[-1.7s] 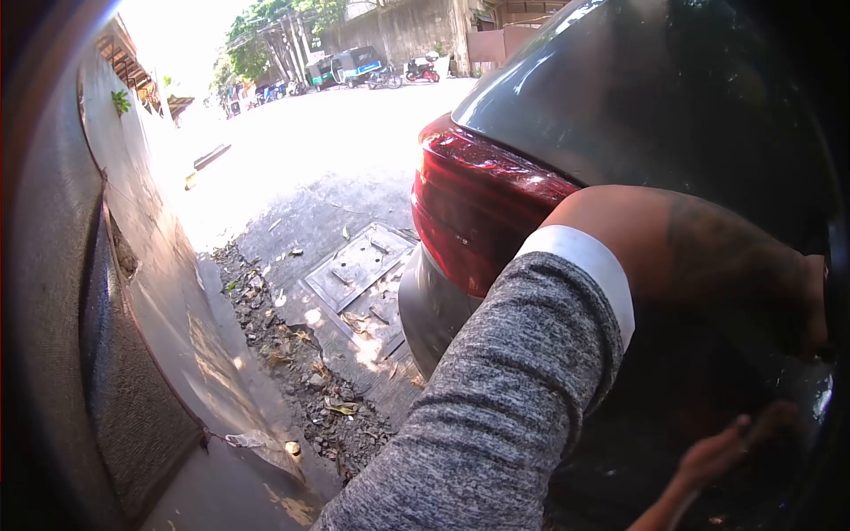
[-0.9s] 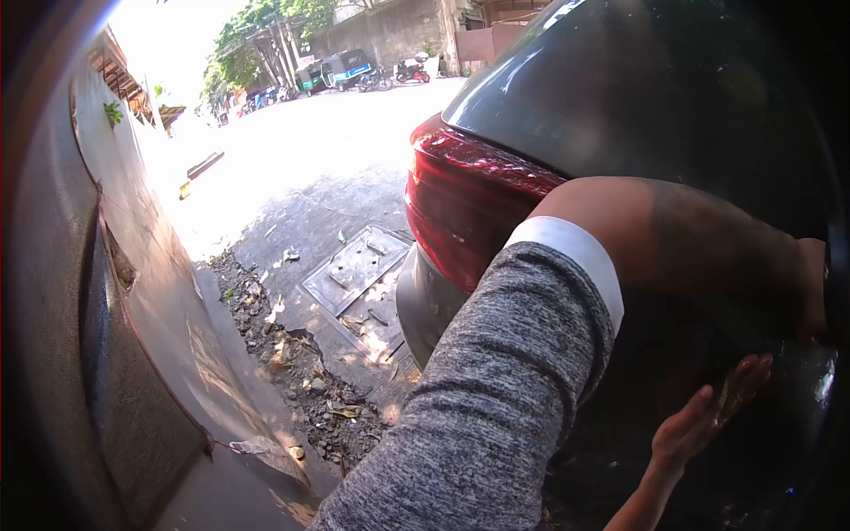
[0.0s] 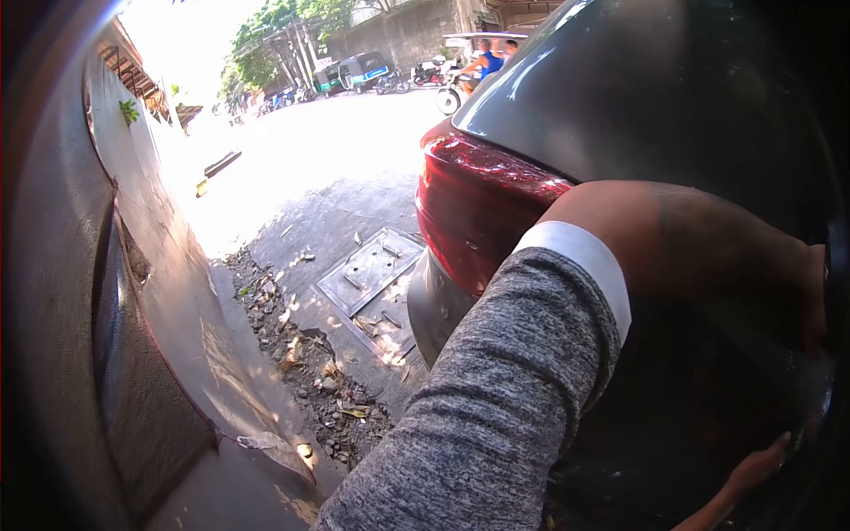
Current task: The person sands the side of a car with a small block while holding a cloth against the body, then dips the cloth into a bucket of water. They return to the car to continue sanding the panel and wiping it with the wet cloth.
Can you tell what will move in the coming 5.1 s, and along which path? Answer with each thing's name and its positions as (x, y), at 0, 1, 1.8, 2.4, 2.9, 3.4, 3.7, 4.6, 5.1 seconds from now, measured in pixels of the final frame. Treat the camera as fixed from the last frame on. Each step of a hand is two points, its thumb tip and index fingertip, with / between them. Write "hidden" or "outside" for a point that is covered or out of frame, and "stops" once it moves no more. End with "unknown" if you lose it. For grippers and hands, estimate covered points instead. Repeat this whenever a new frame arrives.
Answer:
small dark and yellow sanding block: hidden (757, 436) (735, 435) (741, 430) (745, 425) hidden (773, 431) (789, 434) (746, 427)
right hand: (769, 434)/(795, 417) (745, 425)/(773, 400) (737, 429)/(769, 399) (751, 415)/(784, 393) (747, 424)/(777, 396) (769, 434)/(793, 415) (757, 428)/(780, 409) (737, 432)/(764, 410) (750, 422)/(785, 396)

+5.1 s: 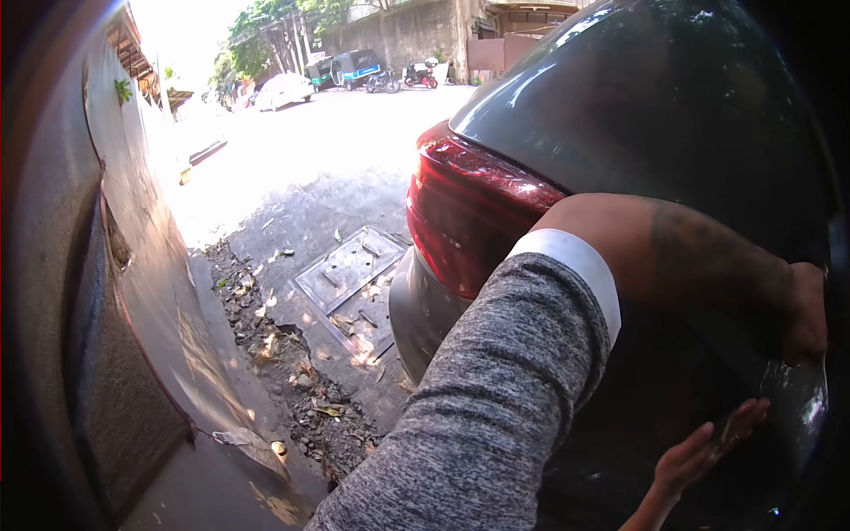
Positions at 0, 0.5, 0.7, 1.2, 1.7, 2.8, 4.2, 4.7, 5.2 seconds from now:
small dark and yellow sanding block: (724, 429) (779, 446) (702, 431) (765, 453) (758, 444) (749, 448) (765, 428) (684, 418) (737, 433)
right hand: (728, 424)/(762, 400) (752, 438)/(775, 425) (710, 430)/(745, 404) (742, 450)/(765, 428) (747, 437)/(777, 420) (741, 446)/(772, 428) (744, 420)/(773, 405) (691, 414)/(727, 386) (727, 424)/(766, 397)

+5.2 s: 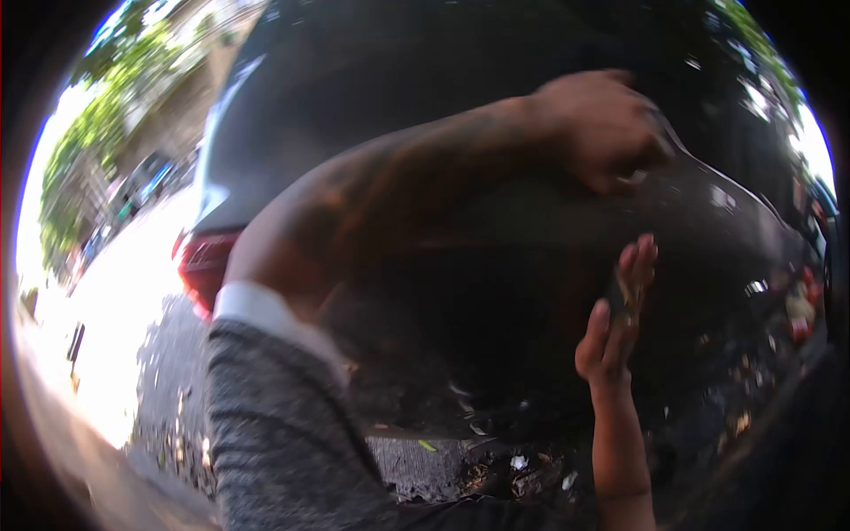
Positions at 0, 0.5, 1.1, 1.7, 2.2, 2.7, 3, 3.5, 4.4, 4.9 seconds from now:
small dark and yellow sanding block: (620, 295) (668, 282) (712, 282) (647, 333) (696, 315) (644, 345) (661, 342) (722, 292) (669, 306) (733, 266)
black fluffy cloth: (637, 119) (603, 75) (608, 80) (609, 81) (620, 92) (618, 88) (616, 84) (611, 78) (597, 74) (598, 73)
left hand: (631, 173)/(637, 156) (627, 167)/(628, 153) (627, 163)/(628, 151) (620, 158)/(623, 150) (622, 159)/(626, 151) (623, 162)/(626, 152) (620, 161)/(623, 152) (619, 159)/(620, 146) (615, 165)/(618, 154) (619, 163)/(622, 153)
right hand: (602, 294)/(629, 241) (638, 287)/(671, 245) (664, 286)/(700, 255) (645, 325)/(674, 287) (676, 313)/(705, 295) (651, 327)/(691, 317) (667, 330)/(695, 314) (706, 286)/(731, 277) (656, 299)/(691, 263) (727, 259)/(746, 251)

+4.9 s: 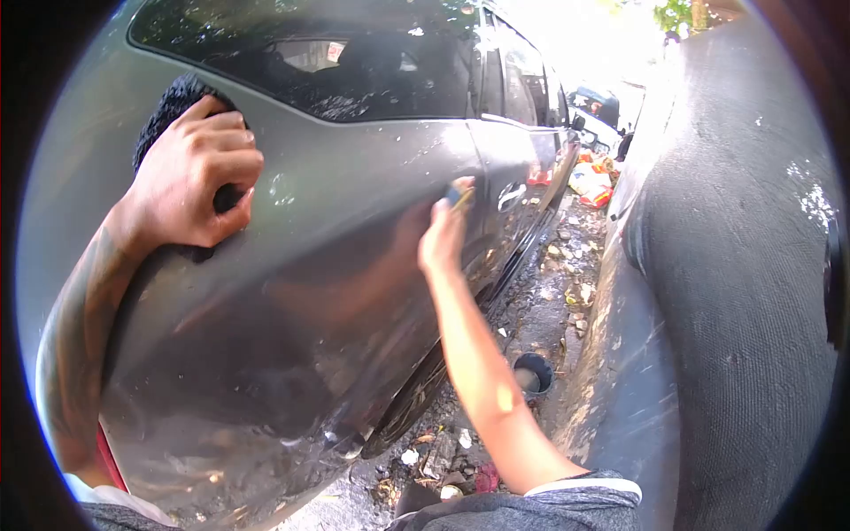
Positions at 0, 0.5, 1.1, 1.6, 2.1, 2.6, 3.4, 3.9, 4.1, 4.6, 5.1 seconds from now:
small dark and yellow sanding block: (457, 196) (448, 199) (436, 202) (352, 331) (404, 281) (452, 234) (436, 272) (426, 267) (444, 232) (410, 272) (410, 223)
right hand: (444, 195)/(468, 174) (375, 261)/(364, 231) (395, 227)/(411, 192) (333, 332)/(366, 274) (389, 284)/(419, 237) (431, 241)/(451, 219) (425, 270)/(447, 243) (411, 270)/(437, 229) (438, 229)/(455, 202) (403, 265)/(417, 222) (392, 230)/(421, 185)

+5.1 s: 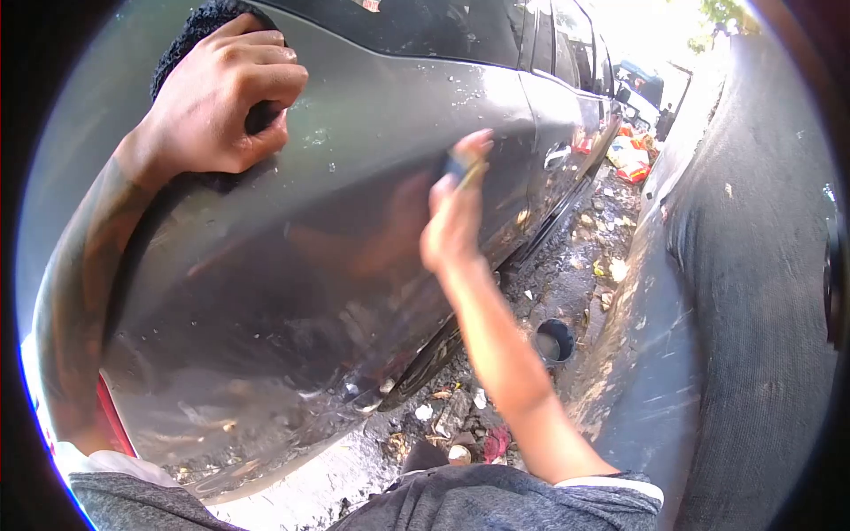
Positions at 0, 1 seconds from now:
small dark and yellow sanding block: (464, 167) (493, 170)
right hand: (444, 173)/(478, 129) (480, 167)/(504, 135)

